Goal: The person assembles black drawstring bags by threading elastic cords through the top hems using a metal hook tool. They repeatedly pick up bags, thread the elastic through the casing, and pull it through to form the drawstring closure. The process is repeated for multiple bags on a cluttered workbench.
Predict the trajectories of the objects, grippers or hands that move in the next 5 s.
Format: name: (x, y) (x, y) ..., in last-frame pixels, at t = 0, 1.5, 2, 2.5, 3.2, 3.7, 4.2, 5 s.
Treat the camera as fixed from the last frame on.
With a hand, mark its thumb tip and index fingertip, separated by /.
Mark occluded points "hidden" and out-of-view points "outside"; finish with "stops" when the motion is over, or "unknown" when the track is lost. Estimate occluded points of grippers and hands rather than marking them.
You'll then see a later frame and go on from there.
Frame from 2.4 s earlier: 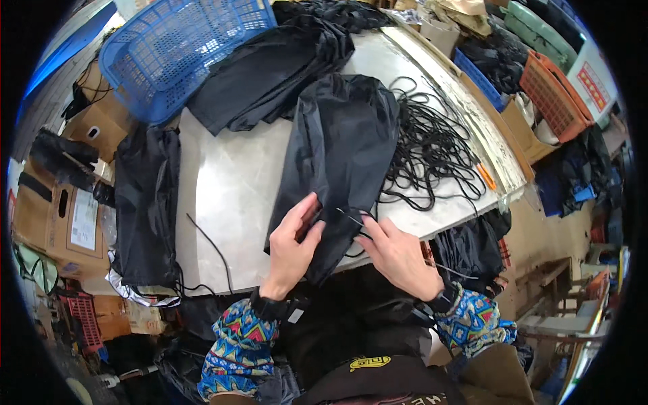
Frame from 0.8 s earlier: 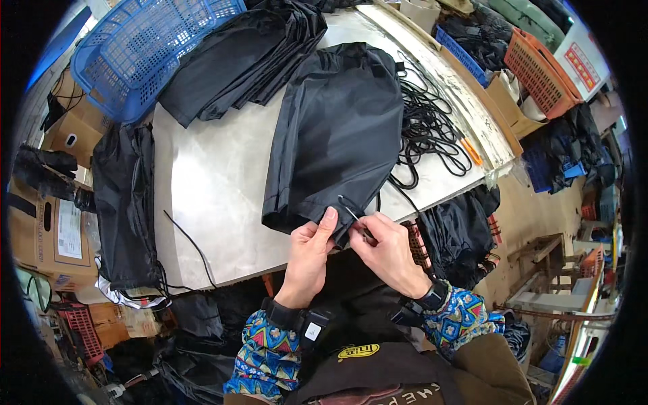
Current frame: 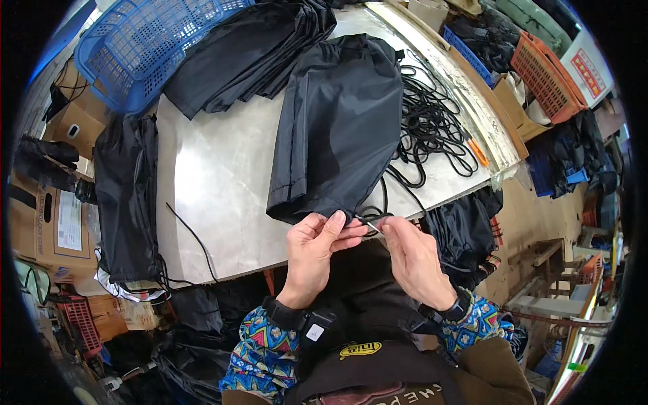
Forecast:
black drawstring bag: (336, 137) (333, 134) (365, 121) (273, 138) (287, 149) (277, 149) (280, 151) (255, 134)
long metal hook tool: (405, 248) (291, 171) (490, 169) (562, 239) (384, 243) (388, 253) (415, 259) (326, 225)
black elastic cord: (381, 208) (404, 206) (396, 213) (431, 215) (358, 197) (355, 209) (357, 210) (343, 228)
left hand: (339, 212)/(345, 221) (373, 232)/(368, 250) (314, 205)/(317, 198) (222, 215)/(224, 207) (336, 233)/(338, 230) (316, 224)/(326, 223) (323, 230)/(325, 228) (256, 211)/(273, 224)
right hand: (384, 234)/(383, 226) (386, 238)/(384, 231) (493, 183)/(489, 155) (575, 218)/(571, 211) (347, 229)/(349, 229) (364, 251)/(360, 243) (359, 245)/(358, 240) (400, 257)/(395, 247)

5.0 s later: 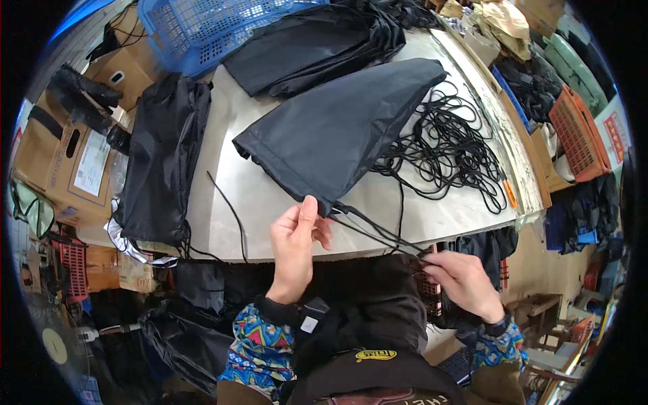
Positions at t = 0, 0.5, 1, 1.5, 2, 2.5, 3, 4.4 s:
black drawstring bag: (334, 127) (383, 156) (445, 146) (427, 145) (353, 115) stops
long metal hook tool: (370, 229) (326, 196) (523, 266) hidden (502, 250) (494, 219) (545, 220) (499, 209)
black elastic cord: (385, 235) (328, 195) (387, 140) (502, 242) (401, 223) (317, 174) (295, 170) (240, 172)
left hand: (313, 200)/(324, 216) (391, 234)/(388, 260) (414, 233)/(413, 225) (344, 194)/(347, 193) (399, 220)/(389, 191) (386, 242)/(387, 231) (246, 217)/(240, 197) (379, 199)/(381, 180)
right hand: (431, 271)/(428, 261) (411, 256)/(412, 247) (457, 205)/(471, 178) unknown

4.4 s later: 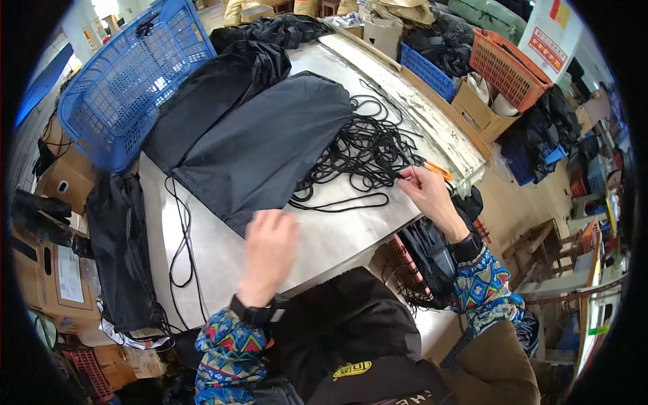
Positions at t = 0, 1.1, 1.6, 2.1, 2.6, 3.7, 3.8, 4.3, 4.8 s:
black drawstring bag: (261, 150) (261, 150) (261, 150) (261, 150) (261, 150) (261, 150) (261, 150) (261, 150) (293, 169)
long metal hook tool: (430, 187) (462, 175) (450, 201) (363, 278) (341, 291) (357, 305) (361, 325) (397, 281) (343, 259)
black elastic cord: (380, 187) (335, 273) (319, 276) (291, 284) (293, 285) (300, 302) (298, 316) (370, 255) (354, 234)
left hand: (301, 231)/(296, 214) (180, 379)/(191, 386) (208, 332)/(223, 334) (291, 295)/(309, 289) (294, 286)/(303, 271) (291, 290)/(304, 284) (282, 281)/(293, 276) (270, 254)/(257, 257) (299, 249)/(308, 256)
right hand: (401, 182)/(402, 173) (454, 167)/(455, 169) (415, 206)/(415, 213) (341, 292)/(331, 275) (334, 304)/(329, 312) (351, 311)/(340, 306) (363, 330)/(351, 327) (394, 280)/(385, 293) (322, 257)/(323, 244)

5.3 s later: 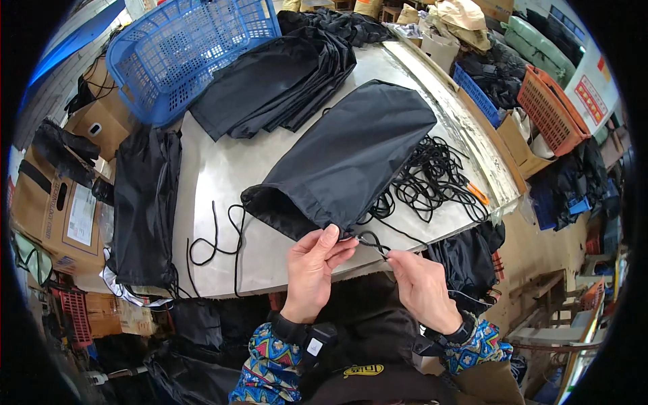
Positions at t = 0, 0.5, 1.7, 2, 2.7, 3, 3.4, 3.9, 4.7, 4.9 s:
black drawstring bag: (344, 162) (341, 164) (353, 166) (358, 120) (331, 182) (331, 182) (316, 180) (321, 180) (331, 176) (338, 174)
long metal hook tool: (420, 275) (414, 281) (299, 179) (360, 199) (485, 244) (389, 261) (406, 270) (430, 294) (356, 259) (322, 227)
black elastic cord: (225, 243) (225, 243) (225, 243) (253, 190) (268, 266) (268, 266) (268, 266) (268, 266) (208, 191) (211, 199)
black elastic cord: (377, 243) (382, 249) (383, 242) (409, 241) (426, 275) (384, 269) (349, 273) (361, 271) (389, 272) (385, 272)
left hand: (330, 229)/(338, 232) (340, 238)/(346, 240) (359, 236)/(368, 238) (344, 229)/(341, 231) (275, 334)/(287, 330) (337, 278)/(341, 275) (327, 261)/(331, 270) (345, 260)/(347, 264) (348, 248)/(356, 258) (358, 244)/(368, 256)
right hand: (393, 262)/(392, 253) (374, 263)/(373, 250) (382, 261)/(383, 254) (454, 204)/(459, 159) (474, 229)/(466, 232) (369, 245)/(362, 256) (372, 252)/(370, 243) (368, 281)/(366, 270) (405, 280)/(400, 270) (397, 275)/(395, 270)

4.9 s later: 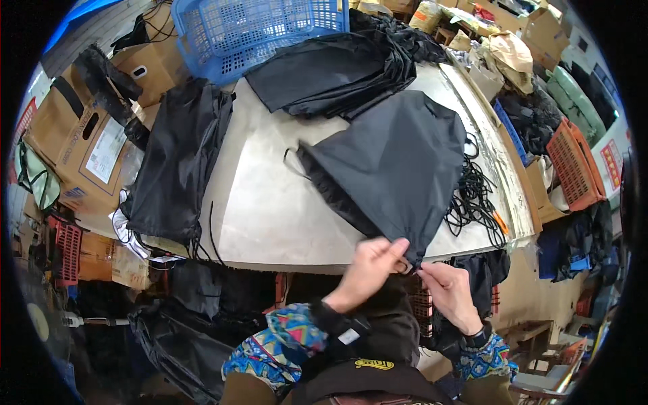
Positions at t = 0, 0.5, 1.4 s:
black drawstring bag: (393, 172) (405, 165) (373, 175)
long metal hook tool: (364, 218) (361, 174) (609, 298)
black elastic cord: (413, 271) (411, 261) (516, 285)
left hand: (399, 239)/(403, 253) (397, 234)/(395, 249) (302, 221)/(292, 207)
right hand: (424, 276)/(423, 271) (413, 268)/(412, 271) unknown

